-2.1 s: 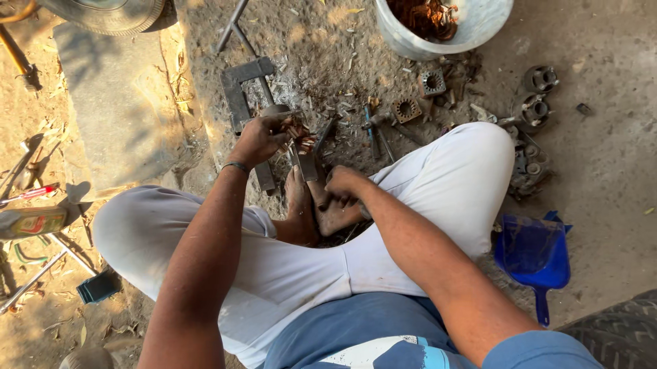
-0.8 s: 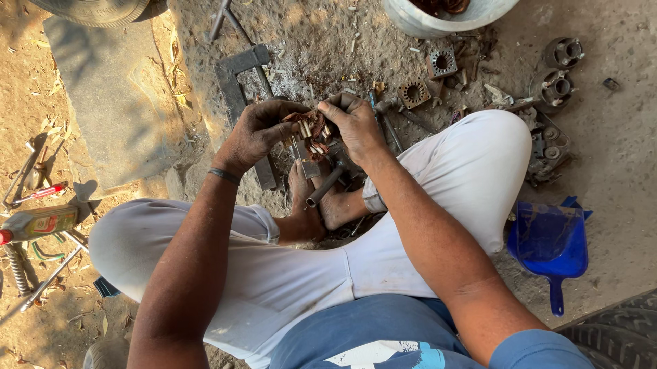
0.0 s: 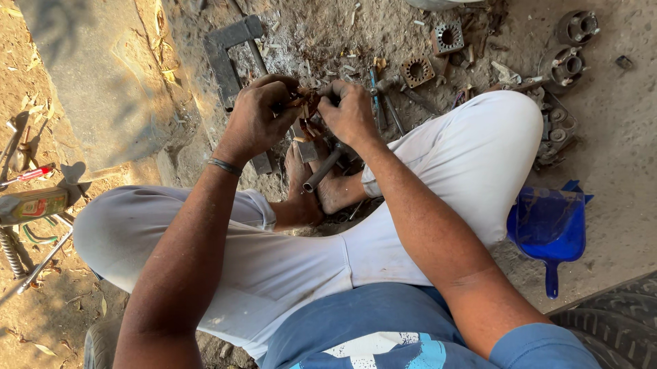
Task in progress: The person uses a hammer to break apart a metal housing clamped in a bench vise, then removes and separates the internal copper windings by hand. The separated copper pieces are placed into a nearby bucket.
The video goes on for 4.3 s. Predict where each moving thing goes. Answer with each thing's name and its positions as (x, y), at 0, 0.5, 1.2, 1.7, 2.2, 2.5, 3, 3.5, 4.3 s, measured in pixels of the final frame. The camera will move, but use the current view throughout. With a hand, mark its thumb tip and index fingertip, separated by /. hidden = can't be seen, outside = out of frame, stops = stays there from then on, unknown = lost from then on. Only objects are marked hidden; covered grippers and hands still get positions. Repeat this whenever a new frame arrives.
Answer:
copper winding bundle: (306, 103) (303, 95) (293, 95) (246, 77) (292, 106) (291, 100) (293, 100) (290, 101) (304, 133)
left hand: (297, 109)/(288, 106) (293, 96)/(289, 81) (281, 94)/(286, 85) (238, 68)/(245, 63) (289, 87)/(295, 93) (282, 78)/(291, 83) (286, 87)/(290, 85) (293, 96)/(295, 86) (312, 124)/(314, 117)
right hand: (319, 98)/(317, 95) (310, 87)/(312, 88) (306, 113)/(314, 114) (326, 94)/(325, 109) (312, 97)/(315, 85) (307, 108)/(311, 84) (332, 84)/(324, 82) (312, 100)/(314, 94) (309, 106)/(313, 104)

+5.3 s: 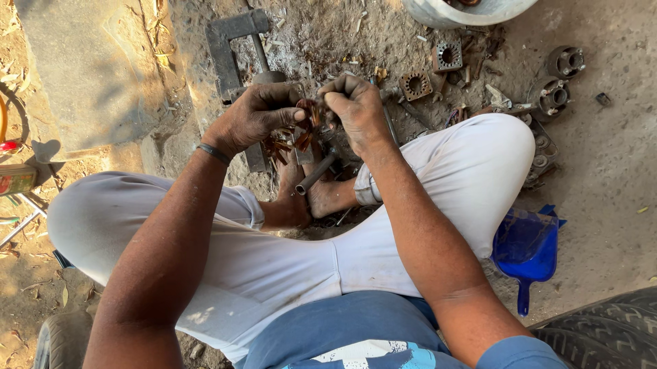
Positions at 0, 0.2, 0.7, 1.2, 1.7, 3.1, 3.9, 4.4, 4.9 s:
copper winding bundle: (300, 121) (297, 119) (298, 118) (293, 105) (298, 105) (289, 97) (296, 107) (296, 102) (294, 94)
left hand: (304, 116)/(304, 117) (299, 109)/(301, 109) (305, 117)/(297, 117) (289, 92)/(291, 92) (300, 98)/(295, 99) (291, 89)/(287, 93) (296, 99)/(295, 97) (286, 87)/(288, 89) (287, 84)/(288, 85)
right hand: (330, 97)/(327, 95) (355, 85)/(352, 78) (318, 103)/(322, 102) (336, 98)/(332, 93) (315, 107)/(310, 102) (313, 104)/(310, 92) (315, 110)/(326, 105) (321, 94)/(318, 97) (313, 100)/(311, 92)

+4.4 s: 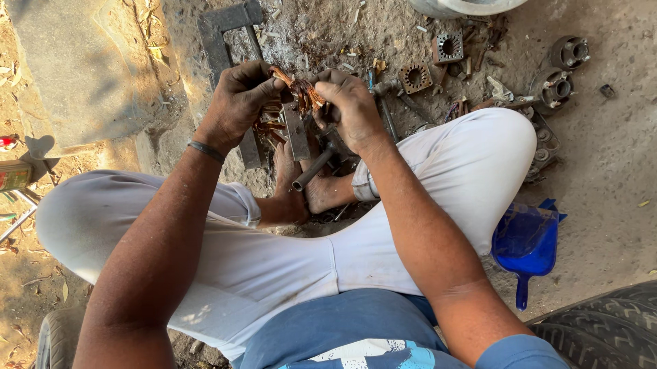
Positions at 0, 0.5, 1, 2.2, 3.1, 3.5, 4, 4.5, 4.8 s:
copper winding bundle: (292, 96) (289, 89) (289, 86) (300, 113) (278, 87) (284, 88) (283, 87) (286, 84) (290, 89)
left hand: (281, 82)/(284, 83) (282, 78)/(283, 79) (276, 70)/(275, 75) (303, 106)/(295, 106) (271, 66)/(271, 74) (274, 72)/(275, 78) (271, 69)/(271, 74) (274, 76)/(270, 75) (277, 75)/(281, 68)
right hand: (318, 88)/(314, 91) (309, 94)/(308, 86) (304, 116)/(303, 112) (312, 113)/(312, 105) (295, 110)/(308, 112) (316, 101)/(316, 100) (328, 79)/(321, 88) (313, 103)/(309, 97) (317, 96)/(318, 93)

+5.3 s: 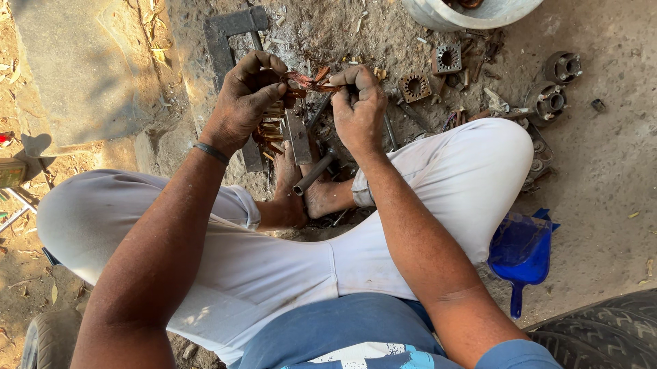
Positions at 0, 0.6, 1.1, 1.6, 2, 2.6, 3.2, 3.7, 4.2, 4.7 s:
copper winding bundle: (298, 88) (296, 86) (291, 95) (291, 90) (293, 88) (292, 88) (275, 136) (294, 100) (301, 97) (302, 85)
left hand: (283, 86)/(280, 73) (278, 89)/(281, 73) (279, 87)/(281, 84) (272, 85)/(280, 84) (285, 80)/(289, 83) (297, 102)/(303, 97) (290, 101)/(293, 103) (275, 75)/(286, 87) (296, 90)/(296, 84) (305, 92)/(292, 68)
right hand: (339, 89)/(338, 82) (312, 100)/(312, 80) (296, 112)/(301, 89) (308, 99)/(309, 88) (316, 96)/(315, 85) (315, 97)/(316, 86) (399, 37)/(386, 44) (301, 107)/(302, 88) (304, 99)/(311, 90) (312, 101)/(312, 70)

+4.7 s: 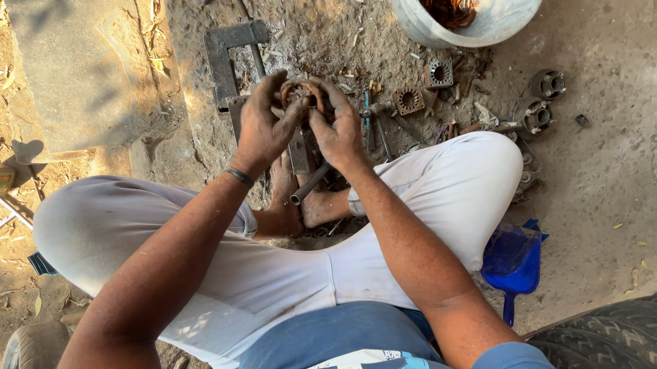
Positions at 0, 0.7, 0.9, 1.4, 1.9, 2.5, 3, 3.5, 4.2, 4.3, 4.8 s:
copper winding bundle: (301, 96) (304, 118) (320, 136) (298, 121) (284, 102) (274, 97) (299, 106) (303, 94) (277, 80) (287, 106) (300, 102)
left hand: (304, 103)/(291, 80) (288, 129)/(291, 137) (287, 153)/(308, 151) (293, 111)/(317, 108) (266, 84)/(305, 73) (272, 96)/(273, 68) (305, 112)/(307, 62) (304, 104)/(301, 93) (265, 87)/(265, 75) (270, 99)/(274, 91) (280, 89)/(285, 87)
right hand: (310, 112)/(310, 82) (317, 139)/(315, 113) (331, 140)/(316, 126) (338, 97)/(330, 94) (289, 131)/(293, 137) (308, 142)/(306, 134) (320, 85)/(310, 105) (320, 81)/(319, 88) (286, 111)/(284, 113) (314, 88)/(314, 89) (328, 87)/(337, 82)

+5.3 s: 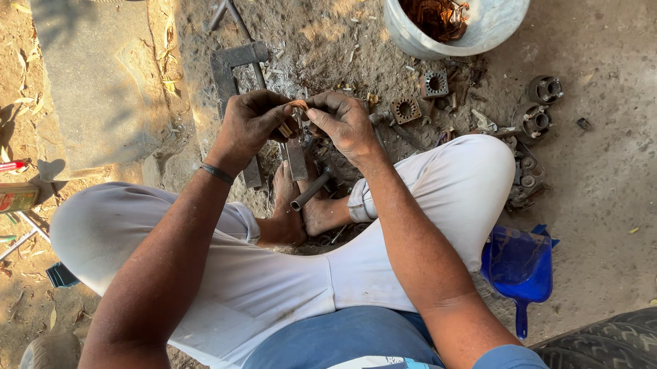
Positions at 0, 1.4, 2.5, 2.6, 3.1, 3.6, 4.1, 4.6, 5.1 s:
copper winding bundle: (294, 113) (300, 113) (310, 111) (311, 113) (304, 112) (305, 109) (292, 110) (283, 105) (261, 86)
left hand: (288, 107)/(294, 106) (296, 114)/(290, 112) (307, 120)/(298, 116) (308, 120)/(299, 115) (305, 117)/(296, 113) (296, 109)/(290, 106) (282, 102)/(282, 102) (271, 95)/(270, 95) (245, 75)/(242, 78)
right hand: (311, 112)/(305, 109) (313, 116)/(301, 106) (313, 112)/(303, 105) (315, 114)/(304, 107) (313, 110)/(303, 104) (314, 117)/(301, 99) (299, 113)/(293, 100) (305, 111)/(300, 89) (315, 116)/(305, 95)

